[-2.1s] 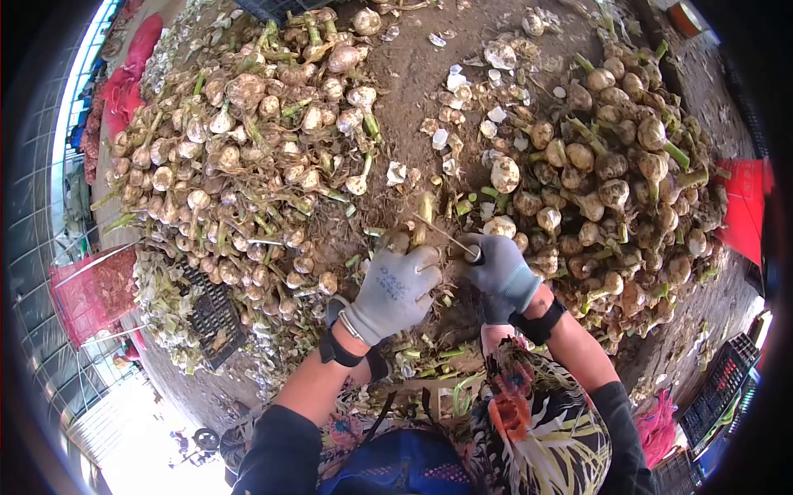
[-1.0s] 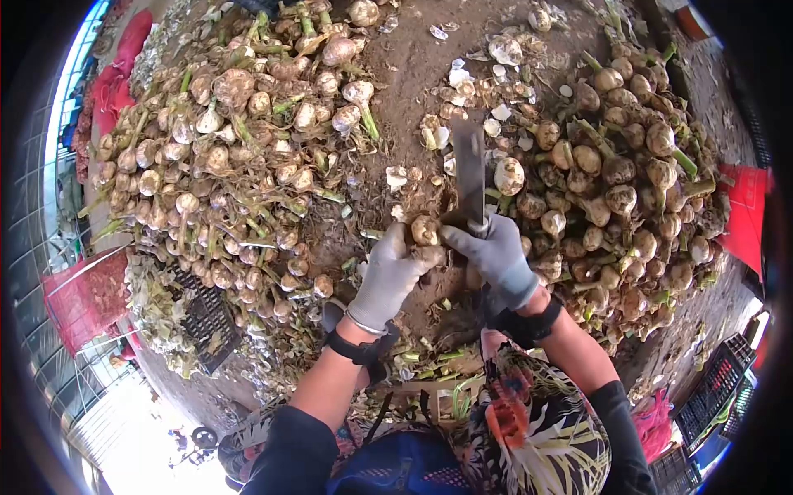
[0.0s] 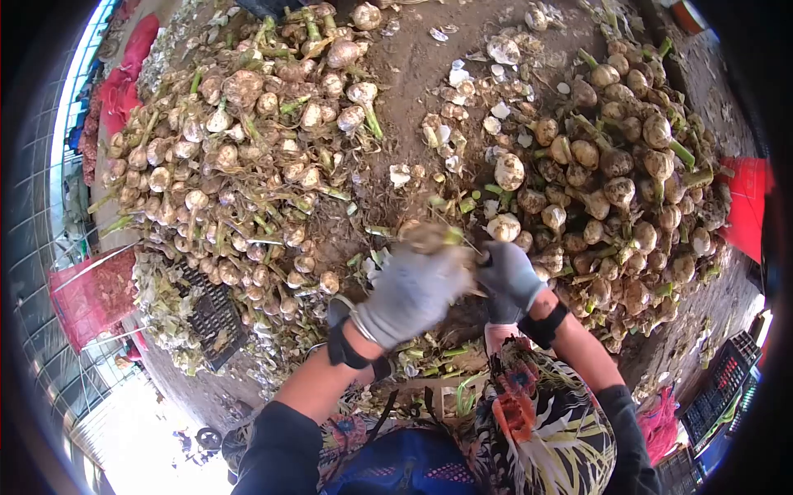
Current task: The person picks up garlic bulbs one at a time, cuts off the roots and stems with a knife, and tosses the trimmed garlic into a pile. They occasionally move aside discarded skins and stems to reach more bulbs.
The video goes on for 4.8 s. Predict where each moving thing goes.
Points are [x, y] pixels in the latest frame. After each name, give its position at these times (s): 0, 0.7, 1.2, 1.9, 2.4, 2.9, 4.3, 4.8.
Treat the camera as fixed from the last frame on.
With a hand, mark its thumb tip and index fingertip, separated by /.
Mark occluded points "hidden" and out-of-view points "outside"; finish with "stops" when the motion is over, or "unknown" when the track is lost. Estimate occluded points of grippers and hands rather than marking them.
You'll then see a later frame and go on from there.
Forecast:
steel cleaver knife: [471, 254] [476, 187] [416, 263] [451, 235] [485, 244] [522, 162] [471, 207] [456, 221]
brown-skinned garlic bulb: hidden [429, 236] [427, 234] [436, 274] hidden hidden hidden hidden
garlic bulb with green stalk: [363, 93] [363, 93] [363, 93] [363, 93] [363, 93] [422, 141] [438, 248] [564, 238]
muddy white garlic bulb: [351, 119] [351, 119] [351, 119] [351, 119] [351, 119] [378, 136] [382, 143] [382, 143]
left hand: [463, 282]/[463, 275] [439, 262]/[433, 233] [422, 271]/[406, 234] [443, 286]/[442, 264] [494, 152]/[482, 106] [432, 156]/[430, 135] [454, 269]/[452, 236] [534, 268]/[572, 241]
right hand: [474, 268]/[479, 256] [445, 233]/[444, 224] [469, 265]/[464, 253] [472, 262]/[469, 245] [476, 268]/[478, 261] [494, 206]/[492, 201] [471, 241]/[473, 225] [479, 269]/[477, 254]

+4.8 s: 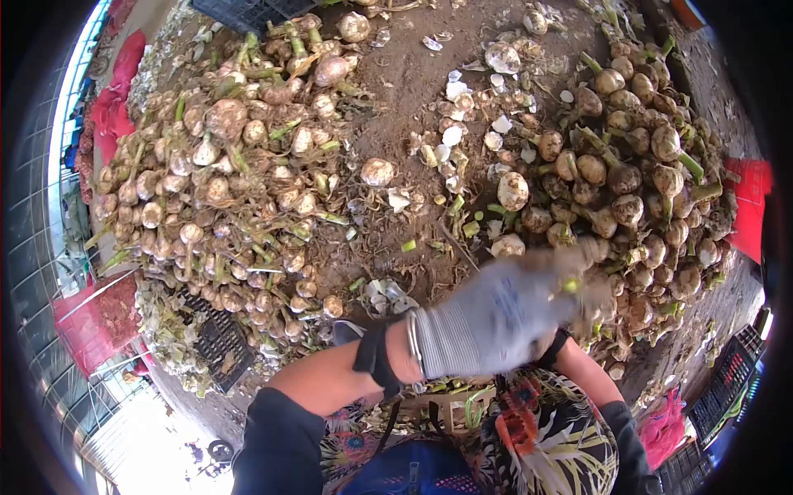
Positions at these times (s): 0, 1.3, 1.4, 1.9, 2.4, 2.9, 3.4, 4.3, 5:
steel cleaver knife: [458, 245] [502, 150] [489, 156] [410, 266] [464, 207] [470, 218] [531, 193] [540, 192] [528, 178]
muddy white garlic bulb: [378, 172] [442, 219] [437, 219] [418, 236] [433, 262] [598, 270] hidden hidden hidden
large round garlic bulb: [353, 27] [353, 27] [353, 27] [353, 27] [353, 27] [353, 27] [353, 27] [368, 42] [441, 224]
left hand: [540, 314]/[581, 288] [445, 241]/[428, 188] [448, 243]/[432, 188] [421, 267]/[411, 233] [447, 293]/[428, 251] [570, 319]/[615, 281] [441, 262]/[448, 219] [375, 68]/[359, 52] [439, 254]/[419, 215]
right hand: [484, 294]/[481, 279] [464, 203]/[455, 190] [453, 216]/[445, 202] [465, 263]/[457, 247] [482, 246]/[486, 236] [477, 265]/[474, 263] [502, 239]/[498, 235] [510, 243]/[508, 231] [485, 225]/[481, 210]

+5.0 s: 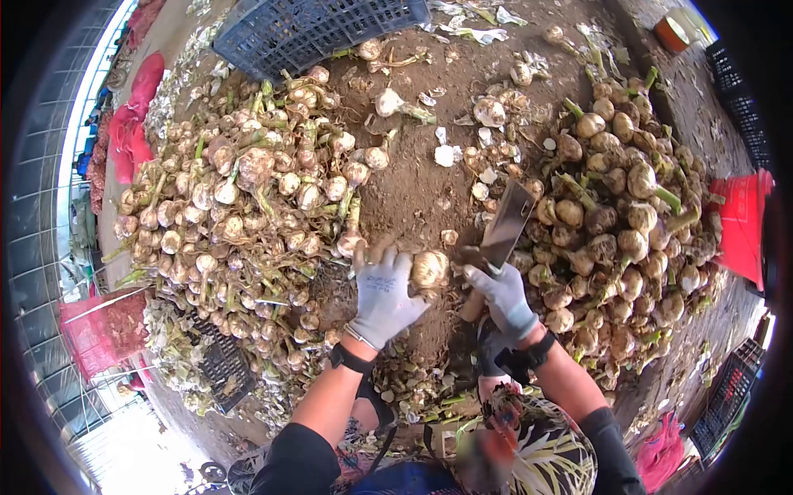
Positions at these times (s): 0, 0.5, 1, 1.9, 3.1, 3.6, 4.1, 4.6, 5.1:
steel cleaver knife: [506, 226] [412, 311] [454, 257] hidden [415, 339] [510, 252] [466, 293] [492, 260] [480, 261]
large round garlic bulb: [429, 269] [413, 282] [425, 351] [591, 377] hidden hidden hidden hidden hidden
large pinkish garlic bulb: [335, 126] [335, 126] [335, 126] [335, 126] [419, 304] [459, 324] [519, 388] hidden hidden
white garlic bulb with thick green stalk: [389, 103] [419, 72] [486, 78] stops
left hand: [427, 294]/[409, 260] [423, 316]/[413, 286] [391, 329]/[419, 301] [507, 375]/[528, 336] [407, 339]/[392, 293] [479, 365]/[454, 299] [521, 395]/[536, 363] [397, 219]/[399, 210] [357, 262]/[363, 235]
right hand: [466, 269]/[464, 255] [452, 316]/[452, 302] [480, 290]/[483, 283] [465, 319]/[464, 308] [464, 333]/[462, 321] [476, 308]/[466, 293] [472, 352]/[467, 322] [476, 302]/[476, 291] [470, 308]/[469, 299]

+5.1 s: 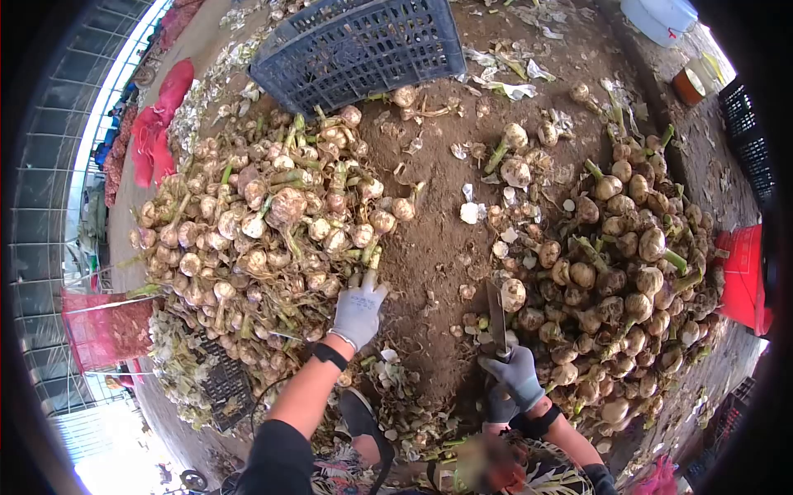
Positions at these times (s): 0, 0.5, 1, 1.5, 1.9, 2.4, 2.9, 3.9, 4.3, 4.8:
steel cleaver knife: [496, 317] [516, 289] [424, 375] [427, 379] [516, 310] [521, 302] [525, 296] [448, 346] [440, 363] [451, 336]
large cream garlic bulb: [367, 285] [451, 338] [432, 341] [429, 349] [458, 359] [449, 366] [581, 390] stops
dirt-streaked garlic bulb: [383, 222] [383, 222] [383, 222] [383, 222] [383, 222] [383, 222] [384, 223] [447, 325] [449, 343] [430, 346]
garlic bulb with long thin stalk: [403, 209] [403, 209] [403, 209] [403, 209] [403, 209] [403, 209] [408, 223] [401, 276] stops
left hand: [376, 308]/[384, 283] [470, 366]/[448, 323] [428, 353]/[439, 333] [427, 388]/[418, 335] [466, 389]/[458, 336] [468, 385]/[470, 362] [402, 233]/[406, 212] [454, 355]/[444, 321] [454, 372]/[446, 346] [443, 381]/[441, 375]
right hand: [482, 361]/[481, 352] [475, 335]/[469, 326] [473, 369]/[469, 354] [475, 376]/[470, 366] [479, 365]/[472, 351] [468, 361]/[471, 348] [501, 336]/[504, 331] [477, 354]/[481, 341] [483, 363]/[481, 356] [475, 365]/[477, 350]

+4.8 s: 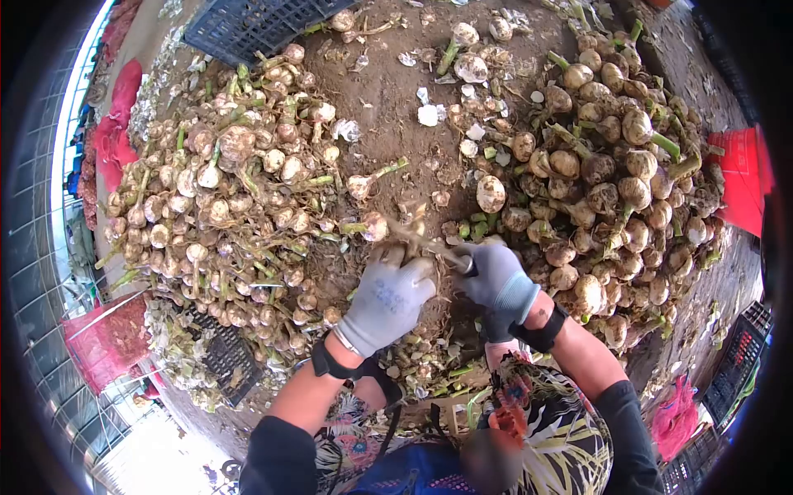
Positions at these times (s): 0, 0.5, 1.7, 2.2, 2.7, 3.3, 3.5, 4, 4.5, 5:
steel cleaver knife: [428, 245] [497, 198] [417, 269] [420, 284] [462, 235] [484, 214] [453, 247] [391, 285] [433, 241] [480, 218]
garlic bulb with long thin stalk: [359, 186] [355, 180] [426, 243] [423, 258] [402, 274] hidden hidden hidden hidden hidden
pink-tinged garlic bulb with green stalk: [374, 226] [374, 226] [374, 226] [374, 226] [374, 226] [371, 224] [374, 234] [396, 258] [412, 284] hidden
left hand: [425, 295]/[421, 288] [360, 202]/[370, 186] [440, 282]/[417, 256] [440, 295]/[417, 263] [369, 244]/[398, 239] [387, 232]/[367, 214] [392, 249]/[378, 227] [404, 288]/[378, 246] [428, 296]/[426, 277] [413, 164]/[399, 137]
right hand: [460, 274]/[459, 257] [480, 247]/[481, 239] [470, 272]/[463, 255] [466, 284]/[461, 269] [458, 283]/[460, 270] [469, 263]/[469, 257] [450, 265]/[455, 256] [443, 281]/[443, 272] [455, 267]/[458, 251] [474, 262]/[475, 252]

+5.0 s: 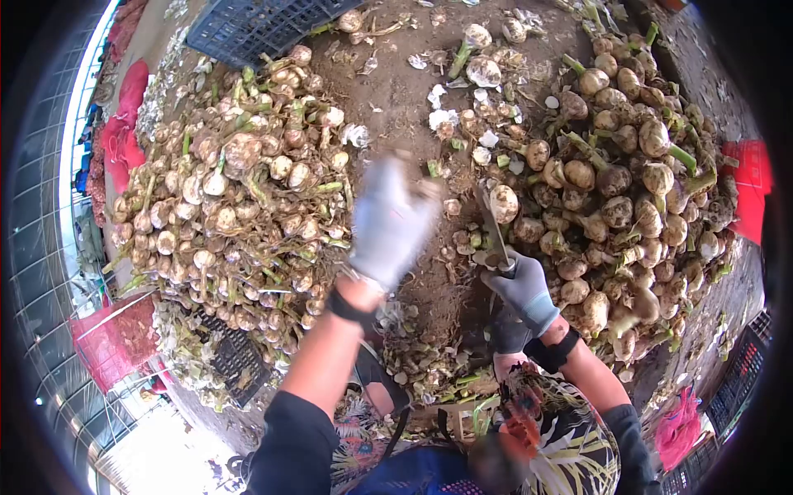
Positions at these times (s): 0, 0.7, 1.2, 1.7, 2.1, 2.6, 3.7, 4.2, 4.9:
steel cleaver knife: [492, 229] [491, 183] [422, 280] [421, 288] [460, 256] [444, 254] [454, 236] [417, 276] [404, 305]
small yellowish garlic bulb: [338, 161] [452, 256] [431, 258] [433, 263] [416, 292] [524, 302] hidden hidden hidden
round muddy garlic bulb: hidden hidden hidden hidden hidden hidden [425, 241] [422, 249] [407, 274]
left hand: [423, 177]/[409, 148] [454, 269]/[447, 236] [430, 292]/[417, 265] [432, 296]/[418, 267] [422, 303]/[427, 282] [493, 318]/[523, 299] [436, 266]/[428, 239] [421, 285]/[416, 250] [418, 302]/[404, 275]
right hand: [484, 274]/[486, 263] [459, 239]/[456, 235] [472, 289]/[468, 272] [470, 292]/[467, 277] [461, 289]/[466, 273] [464, 321]/[462, 302] [447, 255]/[448, 229] [471, 273]/[463, 259] [465, 294]/[457, 280]

